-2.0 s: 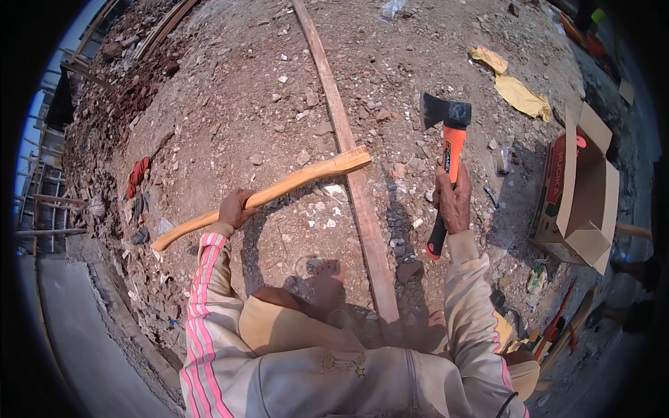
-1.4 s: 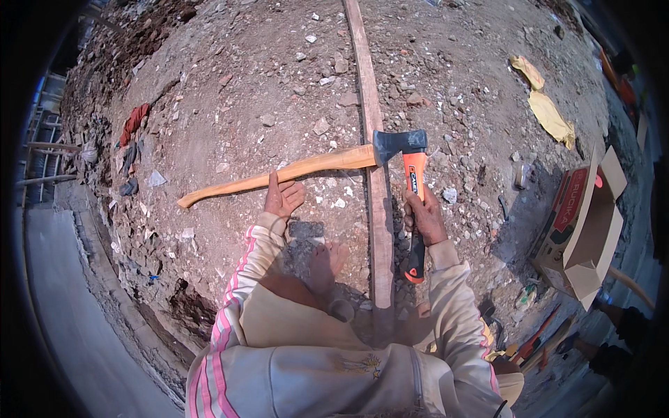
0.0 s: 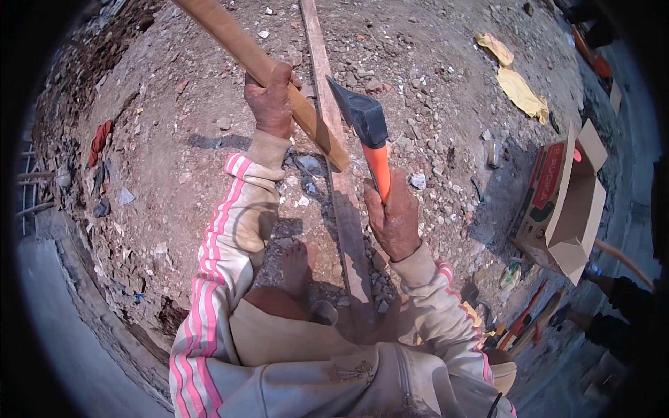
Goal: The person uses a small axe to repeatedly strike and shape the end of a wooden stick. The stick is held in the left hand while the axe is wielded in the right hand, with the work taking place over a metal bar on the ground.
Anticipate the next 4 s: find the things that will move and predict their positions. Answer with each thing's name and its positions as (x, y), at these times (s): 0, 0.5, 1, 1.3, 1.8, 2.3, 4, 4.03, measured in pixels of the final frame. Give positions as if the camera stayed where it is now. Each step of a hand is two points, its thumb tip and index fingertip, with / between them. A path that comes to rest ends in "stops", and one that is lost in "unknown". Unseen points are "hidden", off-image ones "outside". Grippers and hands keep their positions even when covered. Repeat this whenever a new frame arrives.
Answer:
small axe with orange and black handle: (378, 165) (325, 152) (344, 146) (336, 137) (348, 145) (347, 135) (372, 129) (375, 134)
long curved wooden stick: (261, 67) (234, 71) (249, 67) (241, 59) (246, 56) (231, 60) (233, 52) (233, 53)
left hand: (288, 61)/(278, 64) (252, 66)/(248, 69) (263, 55)/(259, 57) (256, 50)/(252, 52) (262, 49)/(255, 50) (249, 55)/(243, 58) (251, 46)/(242, 46) (253, 48)/(244, 48)
right hand: (369, 188)/(381, 170) (325, 172)/(334, 160) (339, 161)/(347, 152) (331, 155)/(339, 142) (347, 160)/(354, 152) (340, 157)/(348, 143) (350, 146)/(358, 130) (350, 151)/(357, 136)

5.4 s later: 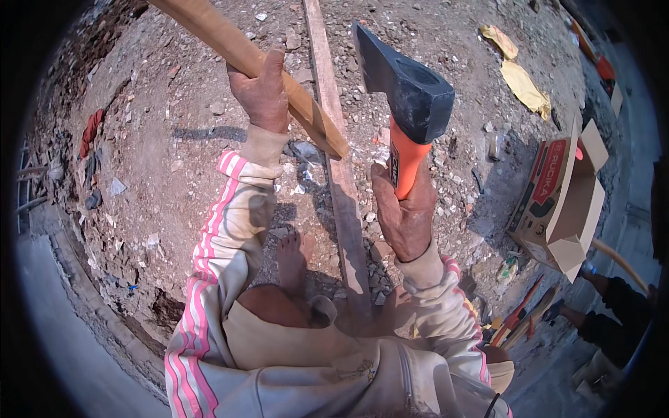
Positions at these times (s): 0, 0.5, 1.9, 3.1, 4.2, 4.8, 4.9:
small axe with orange and black handle: (409, 153) (388, 138) (361, 160) (337, 179) (375, 146) (405, 147) (410, 137)
long curved wooden stick: (249, 59) (270, 52) (262, 63) (216, 66) (224, 51) (325, 35) (316, 39)
left hand: (279, 50)/(254, 50) (299, 49)/(272, 45) (281, 54)/(258, 52) (231, 51)/(216, 53) (269, 44)/(236, 36) (339, 33)/(304, 21) (345, 45)/(315, 36)
right hand: (373, 178)/(387, 162) (363, 157)/(370, 144) (355, 171)/(359, 158) (333, 192)/(338, 181) (350, 169)/(366, 155) (390, 162)/(396, 147) (399, 156)/(404, 142)

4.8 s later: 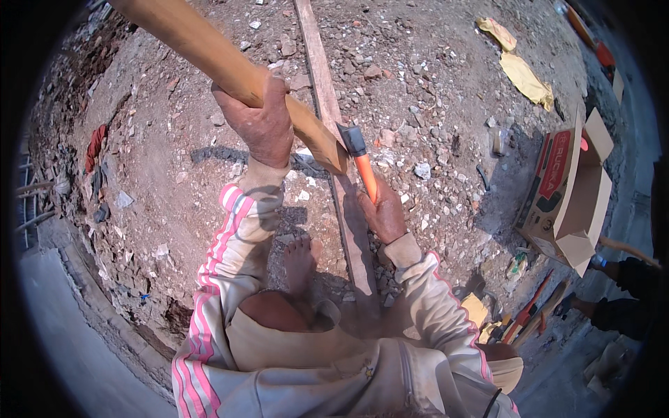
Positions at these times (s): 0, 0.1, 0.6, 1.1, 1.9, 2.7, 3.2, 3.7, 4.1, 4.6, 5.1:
small axe with orange and black handle: (365, 172) (371, 159) (418, 144) (420, 153) (434, 164) (415, 165) (411, 197) (379, 176) (386, 187) (390, 224) (459, 228)
long curved wooden stick: (243, 80) (240, 83) (223, 51) (250, 67) (258, 70) (287, 93) (236, 105) (267, 103) (248, 110) (242, 152) (221, 136)
left hand: (256, 75)/(218, 72) (272, 81)/(240, 78) (266, 38)/(224, 33) (285, 57)/(248, 48) (296, 62)/(261, 55) (312, 85)/(283, 77) (268, 96)/(232, 89) (292, 98)/(263, 91) (281, 104)/(248, 98) (285, 138)/(238, 123) (265, 121)/(249, 111)
right hand: (349, 191)/(355, 174) (360, 181)/(366, 164) (389, 168)/(394, 142) (389, 165)/(394, 143) (400, 177)/(405, 153) (394, 180)/(397, 164) (377, 197)/(380, 180) (377, 193)/(380, 181) (378, 204)/(382, 190) (387, 235)/(390, 224) (416, 245)/(432, 220)

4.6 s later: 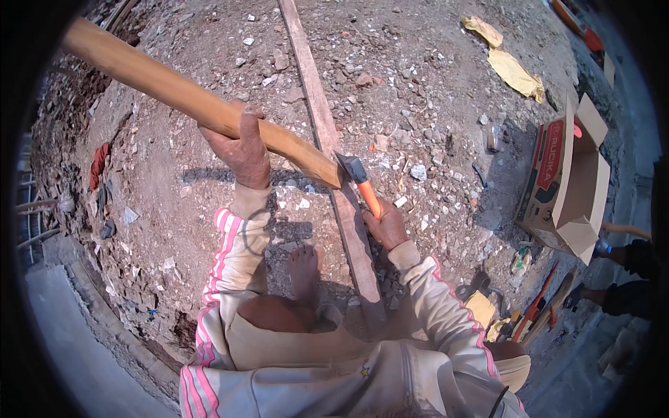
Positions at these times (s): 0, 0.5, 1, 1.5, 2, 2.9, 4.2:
small axe with orange and black handle: (367, 194) (406, 168) (434, 133) (394, 141) (387, 159) (365, 167) (354, 203)
long curved wooden stick: (217, 114) (199, 97) (285, 56) (288, 73) (287, 84) (198, 88) (148, 154)
left hand: (249, 101)/(217, 94) (228, 84)/(220, 81) (311, 48)/(293, 45) (309, 65)/(296, 64) (306, 76)/(292, 75) (225, 72)/(208, 72) (173, 137)/(160, 133)
right hand: (364, 205)/(368, 195) (363, 185)/(378, 162) (409, 132)/(412, 119) (390, 152)/(393, 140) (385, 171)/(387, 161) (357, 187)/(362, 173) (339, 229)/(346, 214)

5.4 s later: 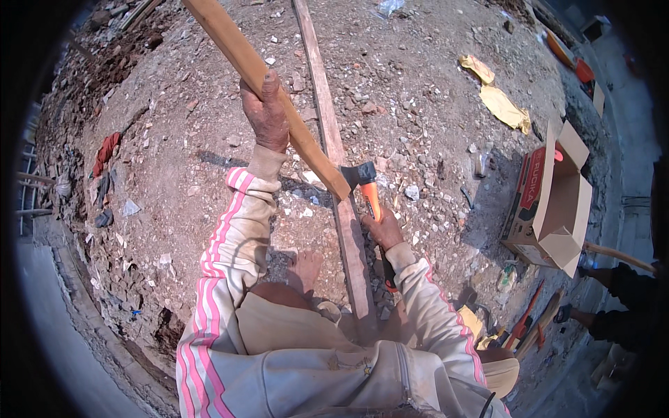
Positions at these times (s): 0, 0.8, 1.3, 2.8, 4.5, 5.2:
small axe with orange and black handle: (371, 201) (388, 135) (398, 110) (397, 140) (360, 150) (383, 141)
long curved wooden stick: (259, 78) (296, 80) (301, 52) (325, 60) (309, 87) (314, 88)
left hand: (277, 75)/(265, 72) (311, 76)/(298, 73) (317, 51)/(305, 50) (336, 57)/(327, 58) (320, 85)/(306, 81) (325, 84)/(312, 83)
right hand: (364, 217)/(367, 212) (366, 138)/(374, 129) (377, 117)/(382, 109) (394, 146)/(396, 138) (360, 160)/(364, 153) (374, 148)/(376, 140)

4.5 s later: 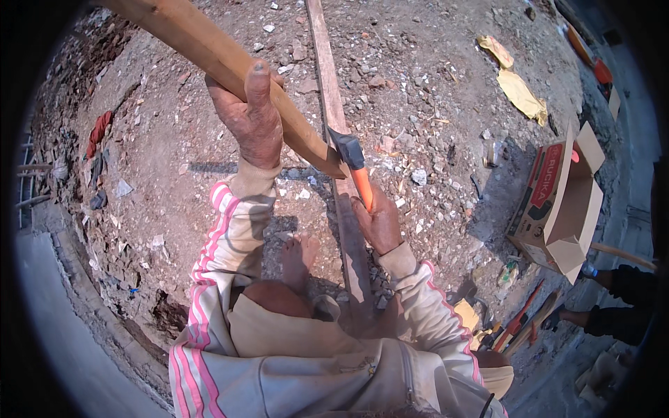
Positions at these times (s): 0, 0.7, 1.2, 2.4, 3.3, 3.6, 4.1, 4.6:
small axe with orange and black handle: (361, 181) (401, 163) (364, 207) (418, 165) (436, 157) (416, 186) (393, 173) (388, 197)
long curved wooden stick: (238, 73) (261, 71) (172, 124) (283, 70) (302, 48) (291, 21) (212, 40) (182, 90)
left hand: (261, 66)/(236, 58) (283, 59)/(262, 57) (204, 99)/(174, 93) (312, 50)/(268, 44) (334, 33)/(289, 30) (332, 9)/(273, 2) (245, 17)/(201, 26) (223, 72)/(182, 55)
right hand: (360, 201)/(367, 188) (386, 175)/(390, 159) (351, 228)/(361, 212) (399, 181)/(402, 166) (413, 168)/(415, 154) (407, 203)/(410, 185) (380, 202)/(382, 191) (380, 219)/(386, 205)

